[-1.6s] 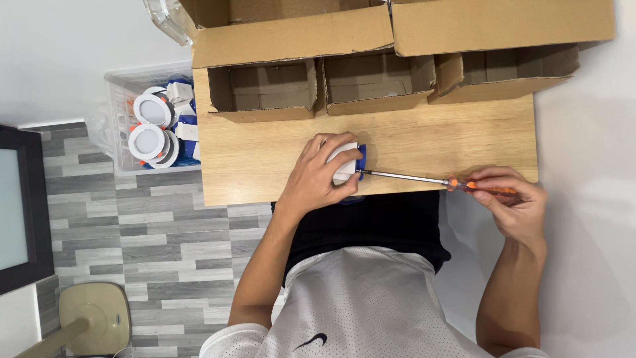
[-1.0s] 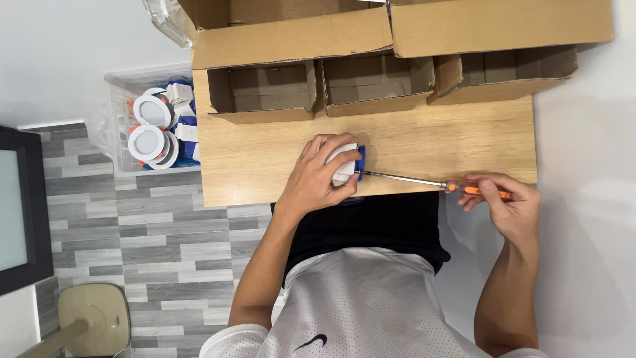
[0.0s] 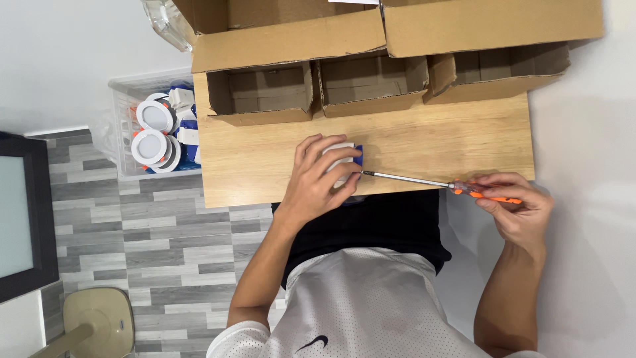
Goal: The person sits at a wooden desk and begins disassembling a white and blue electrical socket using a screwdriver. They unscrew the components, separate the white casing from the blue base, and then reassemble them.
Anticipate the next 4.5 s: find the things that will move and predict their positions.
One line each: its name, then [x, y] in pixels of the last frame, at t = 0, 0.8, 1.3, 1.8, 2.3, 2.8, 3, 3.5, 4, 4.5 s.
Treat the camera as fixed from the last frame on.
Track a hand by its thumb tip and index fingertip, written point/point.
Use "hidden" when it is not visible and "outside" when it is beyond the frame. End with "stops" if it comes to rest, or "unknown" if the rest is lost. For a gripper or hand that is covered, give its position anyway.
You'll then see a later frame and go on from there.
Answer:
white and blue electrical socket: [344, 159] [342, 163] [344, 161] [350, 160] [355, 164] stops
orange-handled screwdriver: [445, 185] [449, 178] [469, 169] [467, 169] [460, 178] [456, 178] [454, 180] [451, 182] stops
left hand: [360, 171]/[358, 171] [313, 134]/[303, 131] [365, 183]/[347, 140] [372, 180]/[351, 151] [376, 182]/[365, 158] [376, 180]/[368, 159] [375, 181]/[370, 158] stops
right hand: [478, 201]/[487, 195] [483, 198]/[495, 186] [530, 175]/[525, 169] [525, 174]/[527, 168] [509, 181]/[515, 175] [503, 180]/[508, 175] [500, 174]/[490, 173] [487, 188]/[486, 177] [479, 198]/[494, 180] [480, 195]/[484, 183]

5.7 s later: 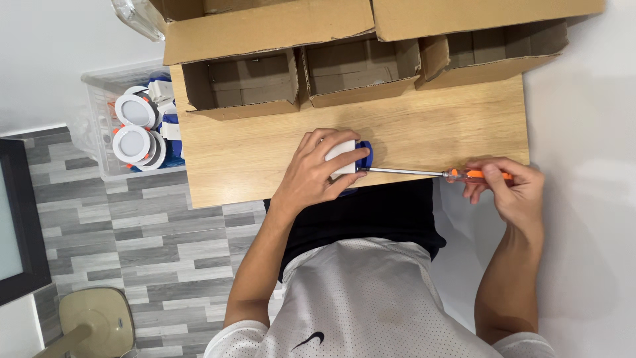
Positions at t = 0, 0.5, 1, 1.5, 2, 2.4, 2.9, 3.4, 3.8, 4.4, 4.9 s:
right hand: [485, 164]/[471, 169] [483, 168]/[473, 161] [472, 182]/[483, 167] [474, 178]/[480, 170] [481, 173]/[477, 168] [486, 162]/[470, 167] [473, 181]/[482, 166] [481, 176]/[486, 174] [486, 162]/[476, 167] [493, 166]/[478, 162] [492, 183]/[495, 176]

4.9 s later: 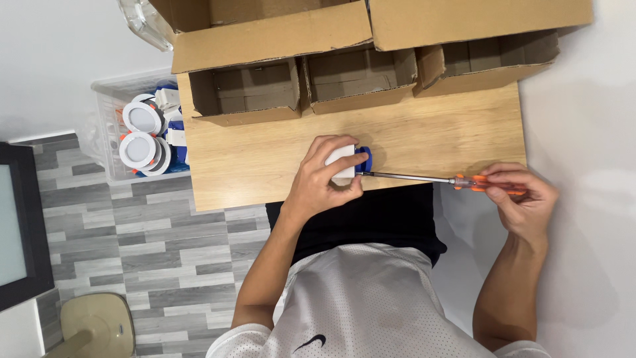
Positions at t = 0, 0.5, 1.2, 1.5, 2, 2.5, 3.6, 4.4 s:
orange-handled screwdriver: [448, 181] [453, 183] [457, 181] [456, 179] [460, 179] [461, 174] [449, 179] [441, 182]
left hand: [358, 171]/[365, 158] [376, 178]/[371, 173] [327, 147]/[328, 150] [268, 85]/[258, 84] [370, 189]/[355, 142] [373, 182]/[357, 152] [369, 185]/[362, 166] [366, 181]/[366, 168]
right hand: [490, 187]/[493, 181] [497, 195]/[503, 187] [511, 196]/[517, 187] [509, 194]/[516, 185] [500, 198]/[515, 182] [516, 181]/[520, 171] [495, 180]/[497, 172] [477, 185]/[476, 175]

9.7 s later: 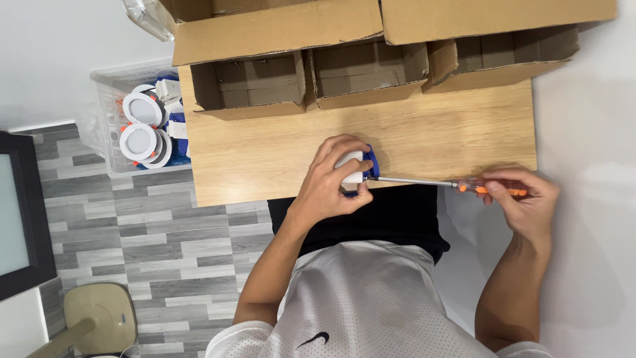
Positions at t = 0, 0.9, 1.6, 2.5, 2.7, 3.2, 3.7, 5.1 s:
orange-handled screwdriver: [451, 184] [451, 184] [456, 182] [461, 192] [461, 196] [466, 188] [454, 153] [423, 132]
left hand: [363, 180]/[370, 167] [365, 180]/[369, 168] [369, 181]/[371, 172] [370, 186]/[371, 178] [371, 187]/[374, 179] [344, 152]/[343, 146] [256, 90]/[247, 94] [375, 182]/[379, 139]
right hand: [488, 181]/[489, 177] [484, 194]/[491, 183] [486, 201]/[501, 174] [490, 209]/[503, 205] [491, 215]/[504, 212] [498, 208]/[512, 204] [482, 169]/[494, 162] [451, 146]/[468, 132]

